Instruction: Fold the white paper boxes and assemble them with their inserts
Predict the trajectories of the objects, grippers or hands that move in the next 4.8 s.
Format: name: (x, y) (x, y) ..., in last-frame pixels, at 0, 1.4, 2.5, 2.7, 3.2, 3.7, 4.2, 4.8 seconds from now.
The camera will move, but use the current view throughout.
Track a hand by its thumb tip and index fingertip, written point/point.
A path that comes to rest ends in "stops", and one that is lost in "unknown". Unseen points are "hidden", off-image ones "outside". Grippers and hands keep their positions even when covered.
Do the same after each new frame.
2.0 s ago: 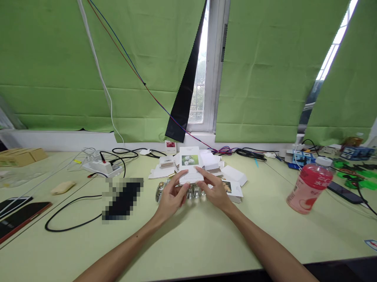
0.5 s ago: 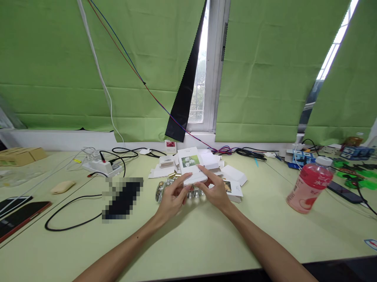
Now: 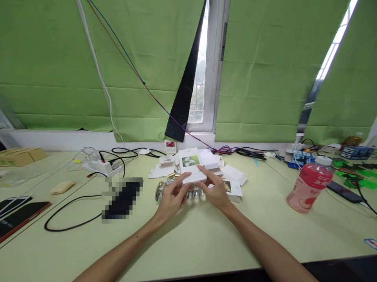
white box with green picture: (191, 165) (190, 165) (207, 177) (208, 177) (217, 164) (202, 162) (195, 167) (187, 172)
left hand: (188, 184)/(190, 174) (185, 180)/(188, 174) (196, 201)/(206, 192) (194, 198)/(204, 187) (190, 194)/(195, 183) (199, 203)/(202, 206) stops
right hand: (196, 182)/(197, 167) (203, 176)/(196, 168) (214, 164)/(211, 161) (215, 164)/(212, 163) (227, 156)/(224, 155) (207, 167)/(208, 160) (202, 172)/(196, 159) (195, 181)/(195, 161)

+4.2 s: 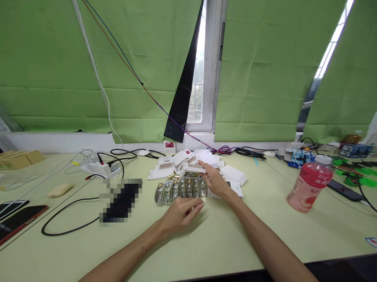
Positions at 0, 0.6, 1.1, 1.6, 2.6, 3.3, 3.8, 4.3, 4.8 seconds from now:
white box with green picture: (195, 168) (187, 173) (187, 173) (187, 173) (187, 173) (187, 173) hidden hidden hidden
plain white folded paper insert: (209, 159) (209, 159) (209, 159) (209, 160) (208, 160) (208, 161) (189, 178) (181, 178) (185, 178)
left hand: (200, 206)/(202, 210) (200, 206)/(202, 210) (201, 207)/(201, 214) (201, 208)/(199, 217) (201, 207)/(199, 217) (200, 202)/(203, 205) (192, 195)/(197, 195) (183, 188)/(189, 188) (188, 187)/(184, 183)
right hand: (202, 173)/(196, 160) (195, 182)/(195, 162) (219, 167)/(218, 160) (218, 169)/(218, 165) (219, 161)/(216, 158) (226, 161)/(223, 157) (212, 172)/(207, 167) (204, 178)/(199, 172) (198, 182)/(195, 175)

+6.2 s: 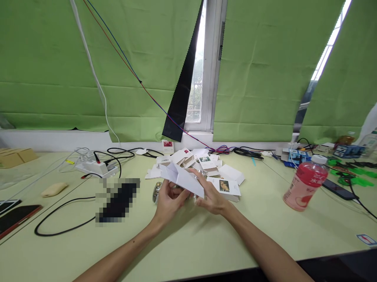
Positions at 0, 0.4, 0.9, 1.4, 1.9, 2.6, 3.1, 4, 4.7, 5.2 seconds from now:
left hand: (190, 186)/(180, 179) (191, 188)/(181, 182) (190, 189)/(182, 184) (191, 190)/(181, 185) (190, 189)/(180, 183) (190, 186)/(184, 179) (195, 191)/(187, 178) (196, 192)/(184, 173) (195, 194)/(187, 173) (192, 192)/(181, 169)
right hand: (195, 203)/(188, 170) (201, 192)/(189, 171) (207, 183)/(189, 170) (206, 180)/(190, 170) (199, 184)/(187, 172) (198, 186)/(186, 171) (196, 190)/(186, 171) (199, 187)/(187, 169) (195, 193)/(184, 172) (196, 193)/(180, 177)

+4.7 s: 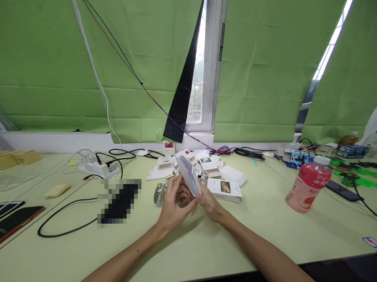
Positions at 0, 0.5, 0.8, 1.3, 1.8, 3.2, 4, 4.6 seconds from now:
plain white folded paper insert: (188, 175) (188, 174) (190, 173) (191, 173) (190, 173) (200, 179) (202, 180) (202, 183)
left hand: (196, 195)/(188, 174) (194, 194)/(183, 170) (194, 194)/(181, 169) (195, 195)/(182, 169) (194, 194)/(181, 168) (193, 197)/(194, 177) (194, 198)/(196, 178) (195, 200)/(197, 179)
right hand: (196, 194)/(185, 173) (197, 194)/(182, 178) (199, 190)/(184, 183) (197, 190)/(183, 183) (197, 191)/(182, 181) (206, 176)/(204, 163) (207, 174)/(203, 167) (209, 172)/(203, 167)

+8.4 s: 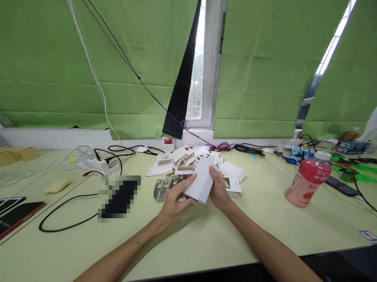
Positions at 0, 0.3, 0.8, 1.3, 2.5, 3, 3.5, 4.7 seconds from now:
plain white folded paper insert: (201, 179) (202, 178) (205, 176) (207, 175) (209, 172) (207, 173) (204, 173) (202, 172)
left hand: (197, 198)/(195, 175) (196, 197)/(194, 175) (193, 193)/(192, 178) (193, 193)/(193, 180) (192, 191)/(195, 188) (192, 191)/(196, 186) (192, 191)/(194, 186) (189, 188)/(192, 185)
right hand: (210, 166)/(200, 168) (211, 165)/(202, 168) (213, 164)/(205, 165) (214, 164)/(208, 164) (219, 161)/(211, 162) (218, 161)/(208, 161) (215, 162)/(206, 163) (213, 163)/(203, 165)

